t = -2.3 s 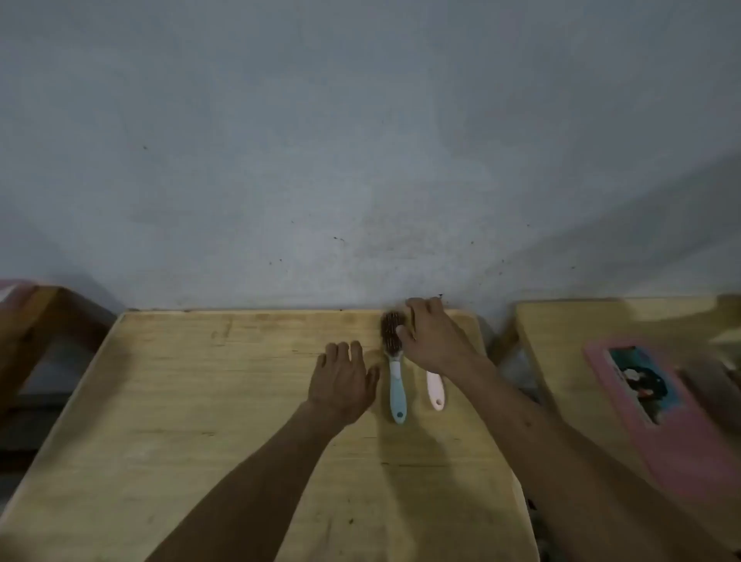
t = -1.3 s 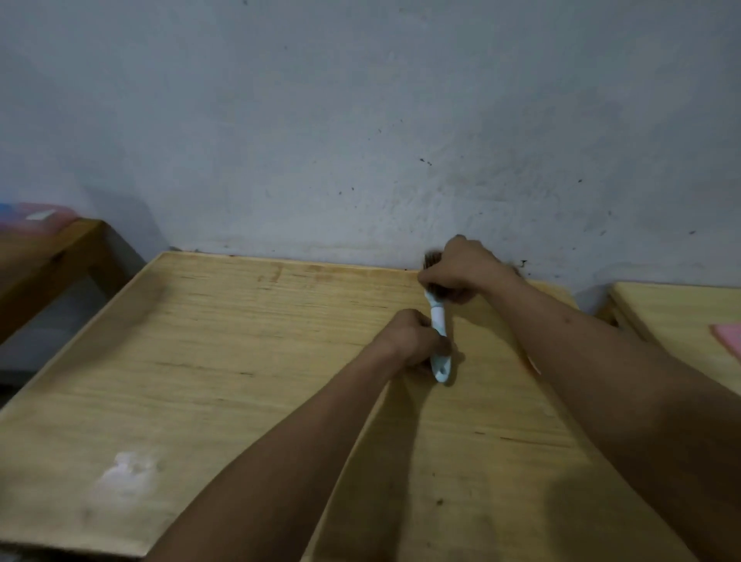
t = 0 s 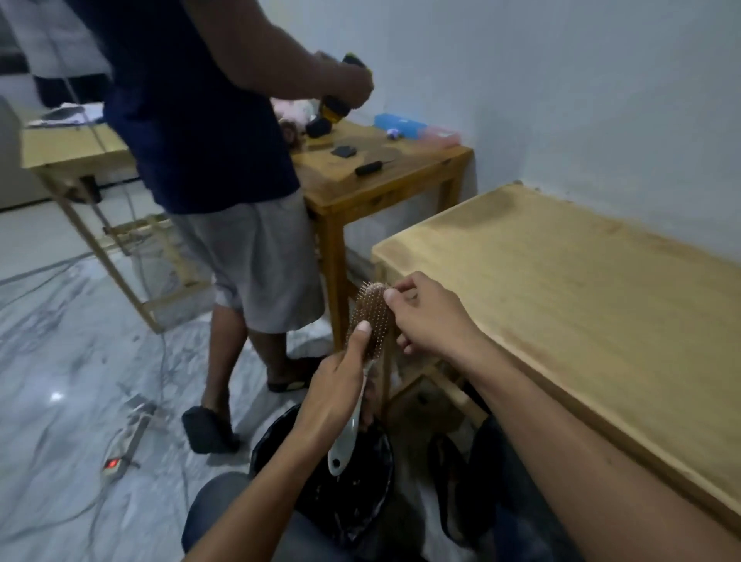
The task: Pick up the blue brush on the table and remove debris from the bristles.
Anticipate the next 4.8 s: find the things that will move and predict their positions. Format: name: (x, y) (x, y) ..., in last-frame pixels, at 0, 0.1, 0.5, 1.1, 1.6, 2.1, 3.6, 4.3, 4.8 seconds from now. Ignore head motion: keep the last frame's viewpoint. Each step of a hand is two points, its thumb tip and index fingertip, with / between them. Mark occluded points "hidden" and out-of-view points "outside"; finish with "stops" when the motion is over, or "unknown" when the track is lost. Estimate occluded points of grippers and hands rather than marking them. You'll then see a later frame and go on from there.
light blue hairbrush: (358, 378) (332, 400) (281, 466) (279, 497) (307, 496) (289, 514) (280, 493) (273, 475) (280, 486)
left hand: (365, 317)/(389, 367) (343, 333)/(365, 369) (294, 405)/(299, 429) (288, 456)/(289, 497) (321, 473)/(314, 495) (302, 510)/(299, 505) (290, 484)/(285, 475) (281, 469)/(282, 462) (288, 483)/(279, 469)
right hand: (387, 286)/(389, 291) (364, 311)/(365, 315) (306, 379)/(309, 380) (318, 391)/(320, 404) (325, 396)/(325, 402) (349, 365)/(350, 371) (308, 384)/(303, 379) (314, 384)/(318, 379) (340, 383)/(345, 393)

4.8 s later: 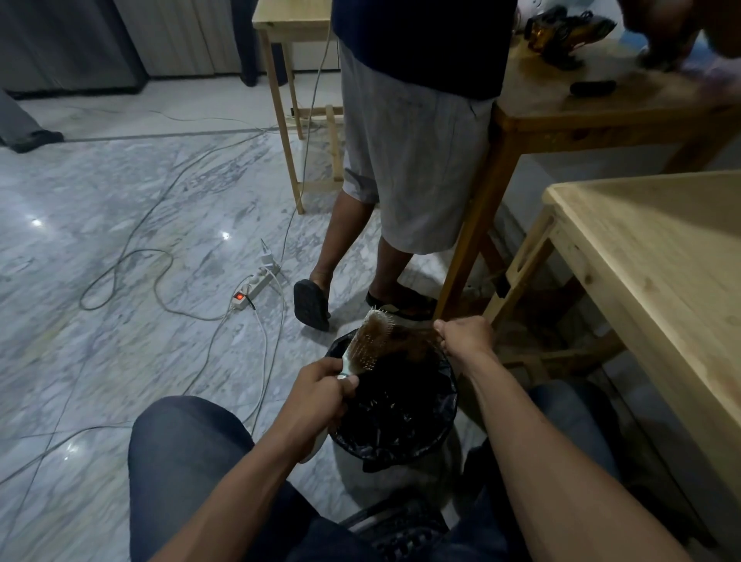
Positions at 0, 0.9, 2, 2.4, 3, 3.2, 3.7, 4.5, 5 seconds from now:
light blue hairbrush: (344, 379) (338, 396) (330, 375) (335, 367) (327, 374) (277, 325) (332, 341) (330, 353) (314, 354)
left hand: (351, 381)/(349, 365) (340, 404)/(338, 388) (336, 379)/(327, 369) (343, 370)/(337, 364) (337, 377)/(329, 365) (297, 332)/(290, 312) (343, 341)/(328, 334) (337, 353)/(334, 339) (323, 353)/(306, 346)
right hand: (435, 322)/(435, 334) (429, 333)/(425, 342) (414, 334)/(403, 324) (385, 348)/(382, 349) (407, 341)/(403, 341) (433, 370)/(429, 370) (407, 348)/(394, 317) (411, 326)/(403, 333) (426, 363)/(412, 341)

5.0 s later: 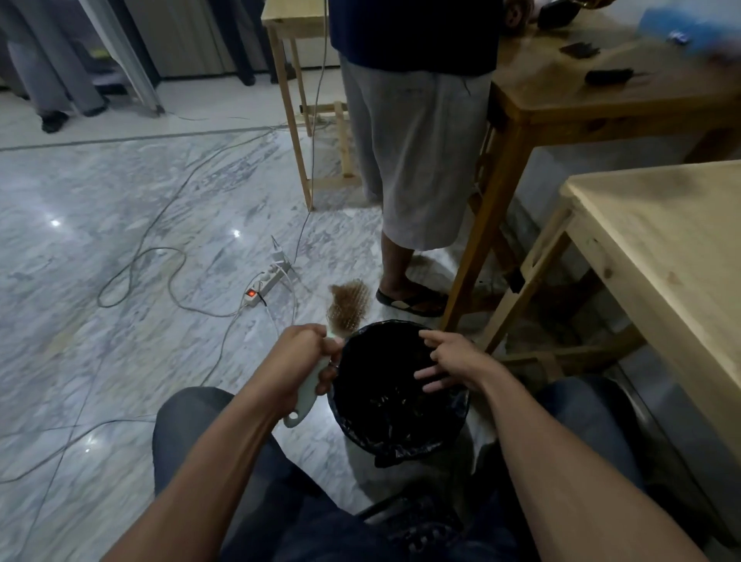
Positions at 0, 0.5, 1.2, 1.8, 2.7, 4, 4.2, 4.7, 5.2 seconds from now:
light blue hairbrush: (328, 349) (357, 364) (373, 376) (370, 377) (344, 360) (355, 355) (355, 354) (346, 365) (290, 352)
left hand: (336, 348)/(320, 341) (363, 369)/(351, 366) (374, 383)/(369, 371) (368, 387)/(360, 378) (349, 359)/(344, 344) (358, 365)/(358, 356) (360, 363)/(360, 359) (354, 372)/(351, 359) (300, 358)/(295, 346)
right hand: (438, 359)/(424, 337) (402, 316)/(401, 307) (433, 267)/(426, 295) (409, 305)/(409, 319) (425, 333)/(430, 318) (445, 303)/(437, 285) (403, 314)/(402, 300) (452, 305)/(446, 304) (447, 334)/(447, 330)

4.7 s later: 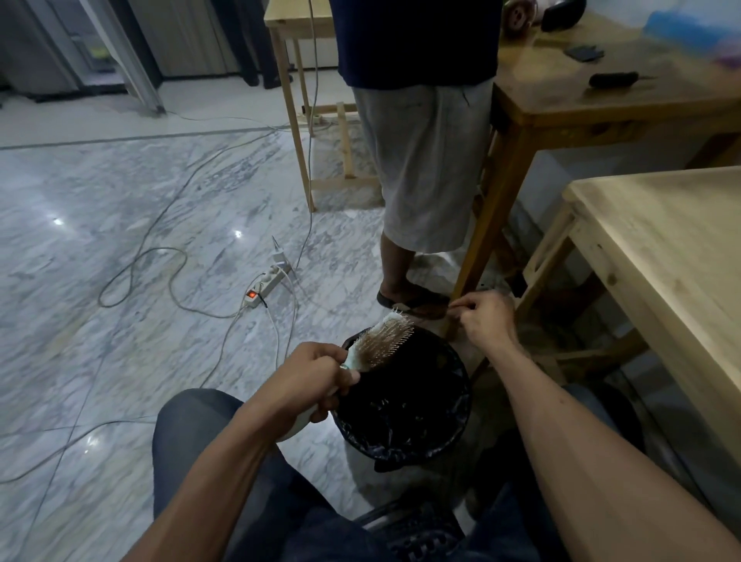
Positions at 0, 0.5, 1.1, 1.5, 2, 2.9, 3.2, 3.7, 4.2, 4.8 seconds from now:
light blue hairbrush: (345, 371) (288, 357) (348, 356) (326, 358) (306, 358) (299, 356) (334, 357) (324, 336) (349, 352) (327, 339)
left hand: (353, 378)/(350, 365) (298, 364)/(293, 351) (354, 366)/(351, 346) (330, 359)/(330, 346) (314, 358)/(303, 342) (309, 355)/(308, 356) (341, 358)/(346, 360) (335, 330)/(336, 332) (363, 351)/(368, 345) (337, 335)/(337, 326)
right hand: (453, 310)/(447, 308) (448, 339)/(447, 335) (400, 300)/(394, 307) (427, 277)/(421, 298) (441, 298)/(434, 311) (407, 323)/(407, 338) (389, 301)/(391, 303) (414, 348)/(416, 349) (394, 305)/(393, 309) (404, 319)/(398, 319)

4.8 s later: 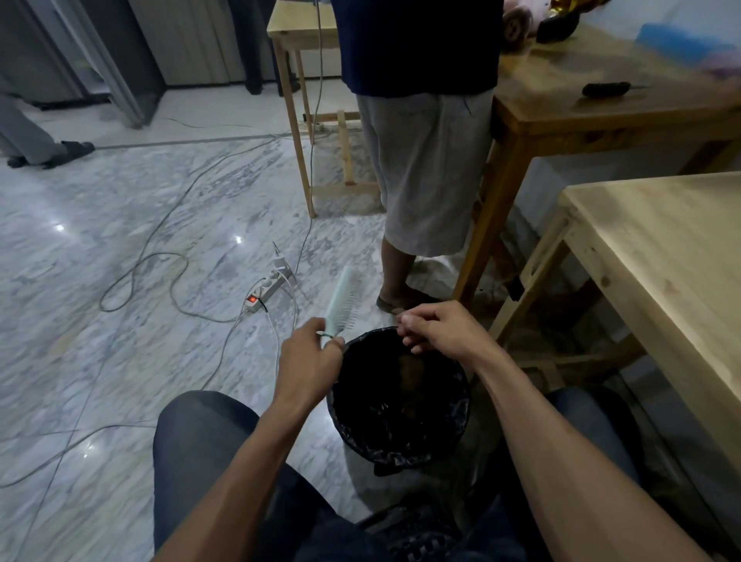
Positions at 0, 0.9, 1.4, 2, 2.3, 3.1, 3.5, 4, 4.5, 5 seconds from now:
light blue hairbrush: (328, 340) (363, 346) (358, 352) (345, 344) (363, 349) (369, 353) (346, 339) (430, 302) (426, 299) (372, 298)
left hand: (338, 335)/(338, 327) (370, 348)/(372, 344) (363, 354)/(361, 355) (354, 343)/(350, 337) (372, 348)/(365, 343) (375, 356)/(376, 357) (357, 340)/(357, 351) (380, 389)/(376, 388) (415, 326)/(407, 345) (358, 316)/(347, 326)
right hand: (403, 320)/(397, 321) (396, 285)/(390, 303) (396, 307)/(400, 326) (416, 311)/(409, 304) (394, 298)/(396, 311) (404, 302)/(407, 290) (430, 286)/(424, 292) (447, 240)/(455, 245) (433, 269)/(432, 275) (434, 322)/(431, 325)

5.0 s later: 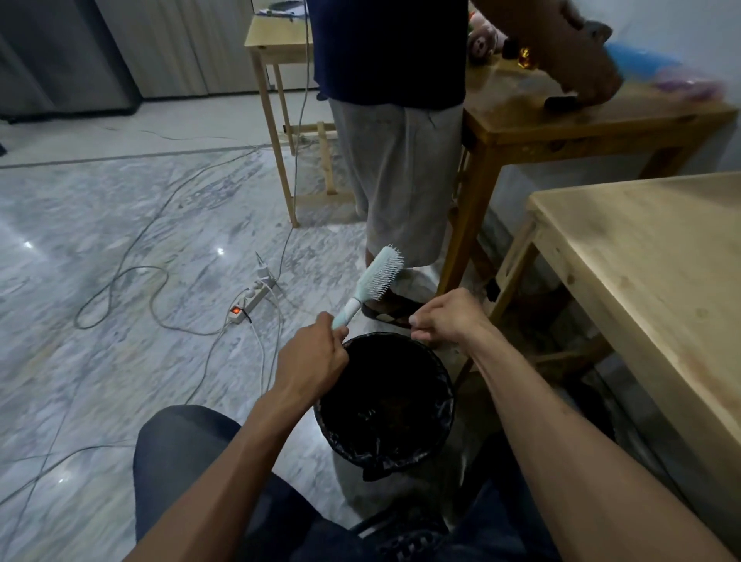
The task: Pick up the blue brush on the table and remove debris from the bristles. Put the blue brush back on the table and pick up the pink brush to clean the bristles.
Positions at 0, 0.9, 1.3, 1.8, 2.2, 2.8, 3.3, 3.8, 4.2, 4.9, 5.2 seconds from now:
light blue hairbrush: (354, 304) (417, 214) (595, 153) outside outside outside outside outside stops
left hand: (341, 322)/(331, 331) (400, 262)/(389, 252) (561, 232)/(552, 200) outside outside outside outside unknown
right hand: (415, 325)/(412, 328) (425, 177)/(436, 179) (634, 100)/(641, 102) outside outside outside outside unknown

